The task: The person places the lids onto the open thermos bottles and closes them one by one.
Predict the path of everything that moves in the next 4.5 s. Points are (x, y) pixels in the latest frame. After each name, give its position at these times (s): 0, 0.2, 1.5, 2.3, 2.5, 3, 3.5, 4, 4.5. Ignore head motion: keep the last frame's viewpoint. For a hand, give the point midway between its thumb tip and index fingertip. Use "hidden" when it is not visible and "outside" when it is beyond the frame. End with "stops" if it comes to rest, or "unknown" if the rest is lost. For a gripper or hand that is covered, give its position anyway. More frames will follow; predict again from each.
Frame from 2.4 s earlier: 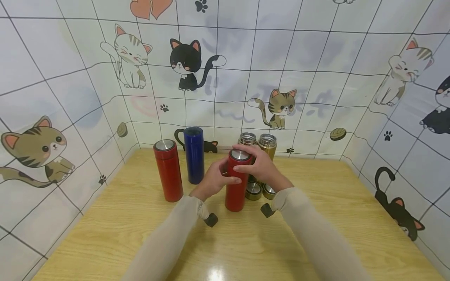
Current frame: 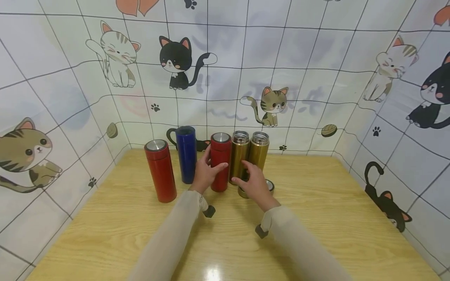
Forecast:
red thermos bottle: (220, 165) (219, 162) (213, 154) stops
red lid with silver top: (221, 140) (219, 138) (212, 130) stops
gold lid with silver top: (243, 193) (243, 193) (245, 188) (246, 190) (245, 192) (245, 190) (246, 184) (248, 177) (248, 173)
left hand: (223, 152) (222, 150) (215, 142) (212, 142) (211, 147) (215, 152) (218, 156) (225, 159) (233, 158)
right hand: (240, 170) (243, 174) (245, 189) (246, 192) (246, 193) (245, 190) (246, 182) (247, 174) (248, 170)

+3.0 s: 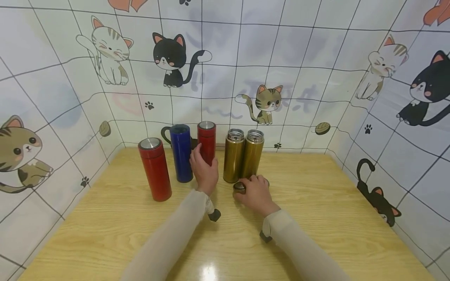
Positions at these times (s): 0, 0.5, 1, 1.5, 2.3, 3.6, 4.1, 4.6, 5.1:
gold thermos bottle: (233, 156) (233, 156) (233, 156) (233, 156) (236, 155) (234, 161) (234, 165) (235, 167) (235, 172)
gold lid with silver top: (240, 187) (241, 182) (243, 175) (243, 171) (244, 168) (244, 162) (245, 159) (247, 155) (244, 150)
left hand: (210, 150) (213, 154) (220, 158) (228, 156) (234, 154) (235, 160) (236, 163) (237, 166) (237, 169)
right hand: (240, 188) (241, 180) (242, 172) (243, 168) (243, 167) (246, 163) (247, 160) (248, 155) (243, 148)

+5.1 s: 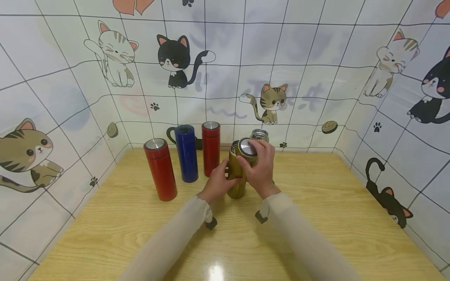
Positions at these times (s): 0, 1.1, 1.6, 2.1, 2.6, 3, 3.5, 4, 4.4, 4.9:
gold thermos bottle: (237, 172) (237, 179) (235, 180) (233, 182) stops
gold lid with silver top: (247, 150) (240, 151) (237, 153) stops
left hand: (242, 169) (242, 176) (239, 178) (239, 169) (240, 164) stops
right hand: (246, 148) (238, 150) (237, 152) (236, 154) (234, 155) (233, 155) (234, 154) (237, 155) stops

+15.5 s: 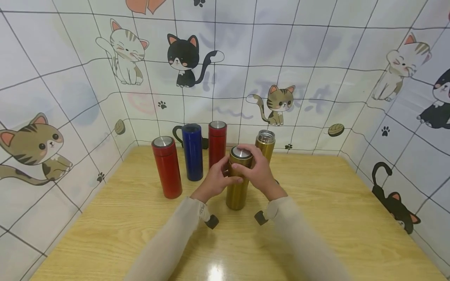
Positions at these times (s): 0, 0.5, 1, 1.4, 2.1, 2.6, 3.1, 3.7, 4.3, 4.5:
gold thermos bottle: (238, 184) (236, 186) (236, 186) (238, 185) (238, 185) (238, 186) (237, 187) (238, 186) (238, 179) (237, 175)
right hand: (238, 155) (237, 155) (236, 158) (237, 155) (239, 152) (241, 157) (239, 158) (239, 157) (239, 150) (239, 145)

